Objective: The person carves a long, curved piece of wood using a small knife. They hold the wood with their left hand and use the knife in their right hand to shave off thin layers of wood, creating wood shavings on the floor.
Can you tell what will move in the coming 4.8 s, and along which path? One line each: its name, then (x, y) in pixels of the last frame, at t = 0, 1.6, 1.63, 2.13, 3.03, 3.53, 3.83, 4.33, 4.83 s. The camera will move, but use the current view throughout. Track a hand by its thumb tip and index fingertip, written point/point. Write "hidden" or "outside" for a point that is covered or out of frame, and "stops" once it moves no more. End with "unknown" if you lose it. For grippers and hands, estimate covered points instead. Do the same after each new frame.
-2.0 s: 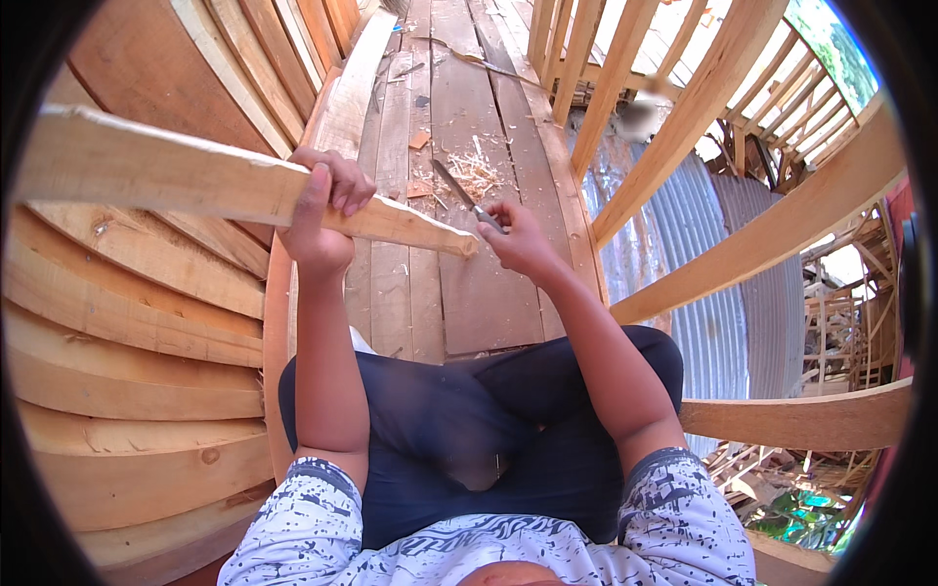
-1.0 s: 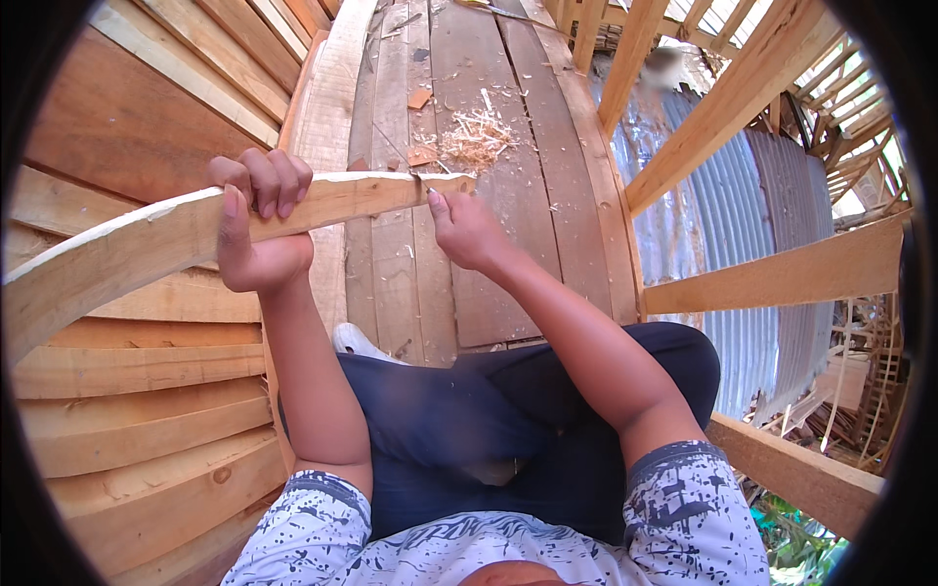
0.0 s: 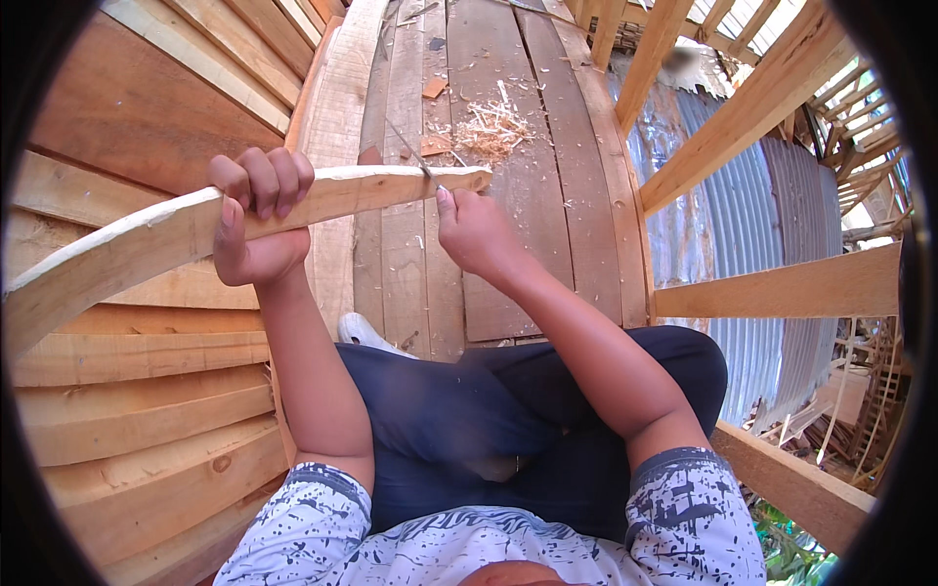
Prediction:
long curved wooden stick: (234, 214) (248, 220) (247, 220) (244, 220) (249, 218) (245, 223) (245, 221) (250, 215) (254, 213)
small knife: (427, 173) (447, 174) (433, 176) (426, 175) (471, 175) (404, 173) (427, 175) (422, 177) (503, 194)
left hand: (229, 210)/(238, 209) (260, 215)/(257, 211) (259, 217)/(256, 212) (256, 220)/(256, 213) (261, 222)/(259, 212) (251, 225)/(249, 219) (252, 227)/(249, 216) (254, 217)/(251, 210) (254, 215)/(249, 208)
right hand: (440, 194)/(451, 219) (453, 184)/(459, 214) (441, 183)/(451, 213) (443, 186)/(450, 215) (475, 185)/(477, 214) (421, 186)/(431, 215) (440, 186)/(449, 205) (438, 192)/(443, 215) (505, 206)/(509, 222)

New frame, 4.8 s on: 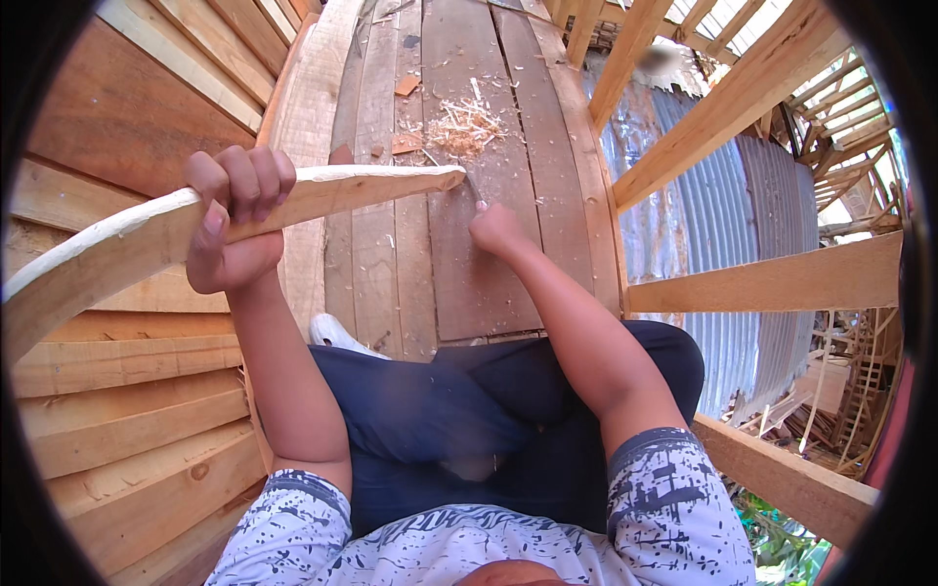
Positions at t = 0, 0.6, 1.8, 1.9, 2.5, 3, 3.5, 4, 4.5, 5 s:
long curved wooden stick: (220, 214) (209, 217) (214, 196) (213, 181) (214, 219) (211, 228) (220, 219) (216, 220) stops
small knife: (473, 192) (426, 173) (406, 173) (415, 172) (414, 182) (347, 184) (413, 178) (408, 181) (351, 184) (374, 185)
left hand: (219, 217)/(215, 209) (212, 212)/(214, 209) (193, 201)/(186, 130) (179, 189)/(183, 123) (216, 175)/(213, 190) (212, 183)/(203, 200) (221, 180)/(211, 197) (214, 167)/(207, 191) stops
right hand: (475, 204)/(479, 220) (429, 181)/(445, 210) (418, 184)/(432, 214) (426, 184)/(433, 218) (425, 191)/(434, 220) (379, 192)/(397, 221) (428, 189)/(435, 221) (415, 192)/(423, 221) (375, 190)/(393, 226) (390, 193)/(402, 218)

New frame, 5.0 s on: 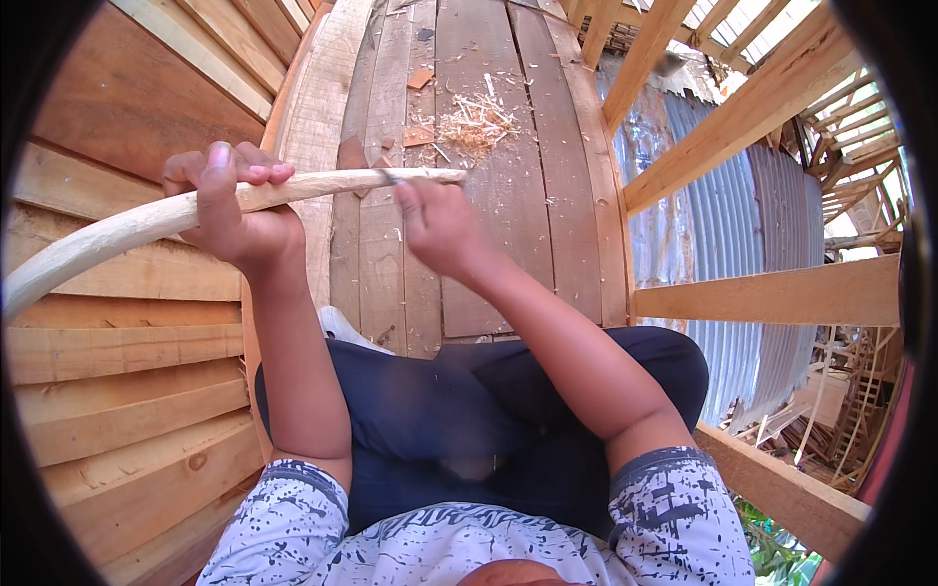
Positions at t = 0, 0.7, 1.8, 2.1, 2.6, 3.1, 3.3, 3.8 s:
small knife: (388, 176) (363, 169) (378, 170) (416, 173) (366, 170) (442, 172) (371, 168) (417, 171)
right hand: (405, 185)/(415, 211) (389, 186)/(404, 219) (396, 191)/(405, 220) (423, 183)/(435, 217) (396, 189)/(400, 205) (448, 182)/(451, 200) (391, 183)/(404, 204) (438, 184)/(437, 205)

